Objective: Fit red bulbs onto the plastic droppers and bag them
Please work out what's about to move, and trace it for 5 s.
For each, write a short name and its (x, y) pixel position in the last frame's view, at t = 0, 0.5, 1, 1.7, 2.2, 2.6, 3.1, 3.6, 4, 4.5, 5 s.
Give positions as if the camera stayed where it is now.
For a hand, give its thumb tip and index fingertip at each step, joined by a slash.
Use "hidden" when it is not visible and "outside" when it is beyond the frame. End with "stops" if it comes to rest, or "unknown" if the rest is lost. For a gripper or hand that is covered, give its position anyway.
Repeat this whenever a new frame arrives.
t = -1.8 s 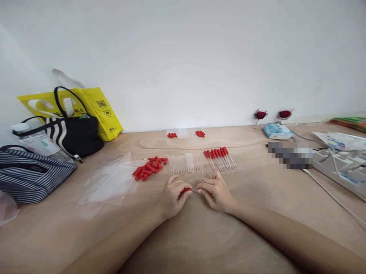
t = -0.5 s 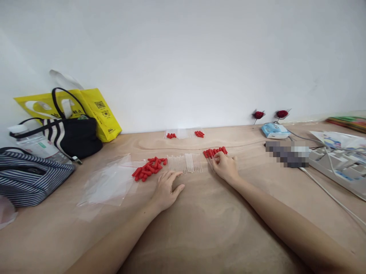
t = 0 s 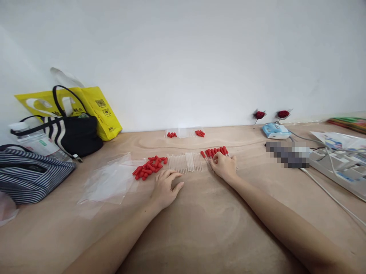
red rubber bulb: hidden (165, 161) (172, 167) (183, 187) (185, 182) (185, 183) (185, 185) (189, 191) (188, 188) (193, 172) (205, 154)
left hand: (181, 182)/(181, 177) (167, 161)/(163, 163) (170, 171)/(169, 170) (185, 188)/(187, 186) (188, 184)/(190, 182) (187, 184)/(190, 183) (188, 186)/(190, 187) (191, 192)/(193, 193) (191, 190)/(194, 189) (184, 184)/(186, 172) (182, 185)/(184, 180)
right hand: (211, 159)/(214, 160) (204, 159)/(206, 163) (204, 160)/(205, 162) (205, 185)/(203, 183) (207, 183)/(206, 185) (203, 186)/(198, 185) (202, 190)/(196, 189) (202, 190)/(199, 192) (201, 189)/(198, 191) (205, 181)/(204, 182) (209, 157)/(210, 159)

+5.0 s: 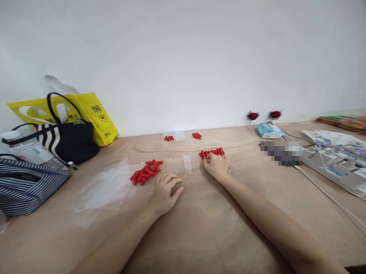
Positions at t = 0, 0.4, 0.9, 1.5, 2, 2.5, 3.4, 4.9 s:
red rubber bulb: hidden hidden hidden (154, 165) (187, 187) (187, 185) (188, 194) (201, 157)
clear dropper tube: hidden hidden hidden hidden (204, 180) (198, 185) (198, 193) (207, 166)
left hand: (180, 187)/(182, 183) (179, 185)/(179, 184) (155, 164)/(150, 166) (158, 164)/(155, 167) (188, 189)/(187, 187) (189, 187)/(191, 186) (191, 194)/(192, 196) (169, 178)/(168, 174)
right hand: (206, 159)/(208, 160) (205, 160)/(209, 160) (199, 162)/(201, 164) (198, 160)/(200, 162) (211, 185)/(204, 183) (203, 190)/(198, 189) (201, 193)/(198, 197) (211, 160)/(211, 161)

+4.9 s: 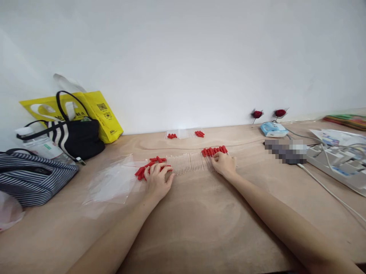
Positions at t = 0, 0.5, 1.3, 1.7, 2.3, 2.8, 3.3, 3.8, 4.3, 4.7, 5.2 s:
red rubber bulb: hidden (168, 169) (189, 186) (188, 180) (185, 184) (189, 191) (189, 192) (190, 187) (192, 189) (190, 186) (201, 154)
clear dropper tube: hidden hidden (204, 162) (200, 180) (198, 184) (201, 189) (200, 191) (201, 187) (201, 189) (201, 187) hidden
left hand: (172, 174)/(172, 171) (168, 169)/(170, 169) (190, 188)/(193, 186) (188, 183)/(192, 182) (191, 184)/(192, 185) (194, 191)/(194, 193) (194, 191)/(194, 194) (193, 189)/(195, 188) (196, 191)/(196, 192) (194, 188)/(194, 189) (168, 170)/(165, 166)
right hand: (213, 158)/(214, 159) (205, 159)/(207, 162) (208, 165)/(207, 166) (207, 182)/(200, 182) (204, 189)/(198, 186) (207, 189)/(201, 191) (202, 190)/(200, 194) (204, 189)/(201, 188) (203, 191)/(201, 192) (203, 189)/(198, 187) (205, 162)/(204, 161)

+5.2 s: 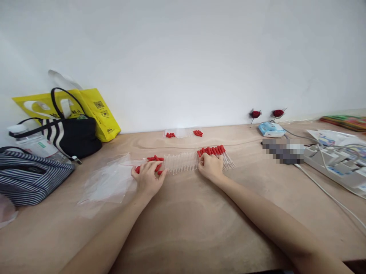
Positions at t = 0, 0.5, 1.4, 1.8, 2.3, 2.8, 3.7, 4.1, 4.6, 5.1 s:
red rubber bulb: (160, 173) (163, 172) (184, 186) (185, 184) (182, 183) (186, 190) (185, 177) (200, 153) stops
left hand: (166, 169)/(163, 165) (162, 173)/(162, 171) (185, 188)/(188, 185) (188, 185)/(188, 185) (187, 184)/(188, 184) (190, 192)/(191, 194) (185, 183)/(185, 176) (168, 173)/(167, 166) (160, 170)/(158, 168) (162, 167)/(162, 168)
right hand: (203, 162)/(203, 161) (200, 158)/(202, 160) (208, 171)/(206, 171) (206, 185)/(200, 185) (203, 189)/(196, 188) (203, 190)/(200, 192) (202, 184)/(198, 182) (205, 159)/(206, 159) (202, 158)/(203, 160) (200, 159)/(200, 162)

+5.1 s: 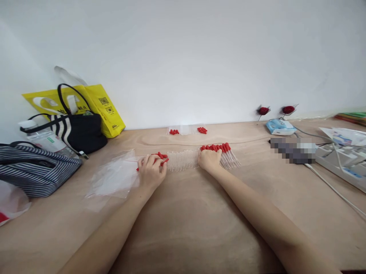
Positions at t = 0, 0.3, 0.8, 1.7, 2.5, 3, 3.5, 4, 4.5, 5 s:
red rubber bulb: (163, 162) (187, 179) (189, 183) (192, 180) (189, 180) (192, 183) (190, 181) (203, 152) (200, 149) (198, 151)
clear dropper tube: hidden hidden (203, 182) (203, 181) (200, 181) (200, 184) (199, 183) (209, 162) hidden hidden
left hand: (165, 163)/(165, 165) (186, 180)/(186, 180) (193, 185)/(193, 180) (191, 181)/(196, 176) (191, 180)/(194, 180) (193, 185)/(197, 186) (192, 183)/(195, 184) (176, 171)/(176, 162) (166, 168)/(165, 162) (160, 166)/(157, 163)
right hand: (203, 156)/(204, 159) (205, 162)/(207, 162) (209, 184)/(207, 178) (209, 181)/(208, 183) (205, 186)/(204, 188) (206, 184)/(202, 185) (200, 183)/(198, 184) (209, 164)/(209, 163) (203, 157)/(203, 157) (199, 157)/(202, 160)

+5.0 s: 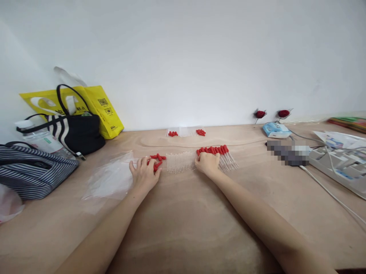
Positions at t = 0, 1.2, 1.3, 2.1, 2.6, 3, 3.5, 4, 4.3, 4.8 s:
red rubber bulb: (157, 165) (162, 167) (172, 172) (191, 187) (190, 181) (188, 178) (187, 179) (190, 188) stops
clear dropper tube: hidden (209, 175) (208, 177) (206, 182) (202, 179) (200, 177) (199, 179) (200, 188) stops
left hand: (159, 168)/(156, 165) (165, 166)/(166, 167) (173, 173)/(175, 174) (195, 189)/(195, 183) (190, 182)/(193, 182) (188, 180)/(190, 180) (189, 180)/(191, 180) (191, 187)/(194, 189) (192, 188)/(194, 190) (195, 190)/(196, 192)
right hand: (198, 159)/(200, 162) (217, 180)/(212, 177) (217, 181)/(212, 179) (212, 182)/(210, 182) (208, 180)/(207, 182) (207, 180)/(203, 181) (205, 184)/(201, 183) (206, 188)/(200, 189) (205, 188)/(201, 189) (202, 188)/(201, 191)

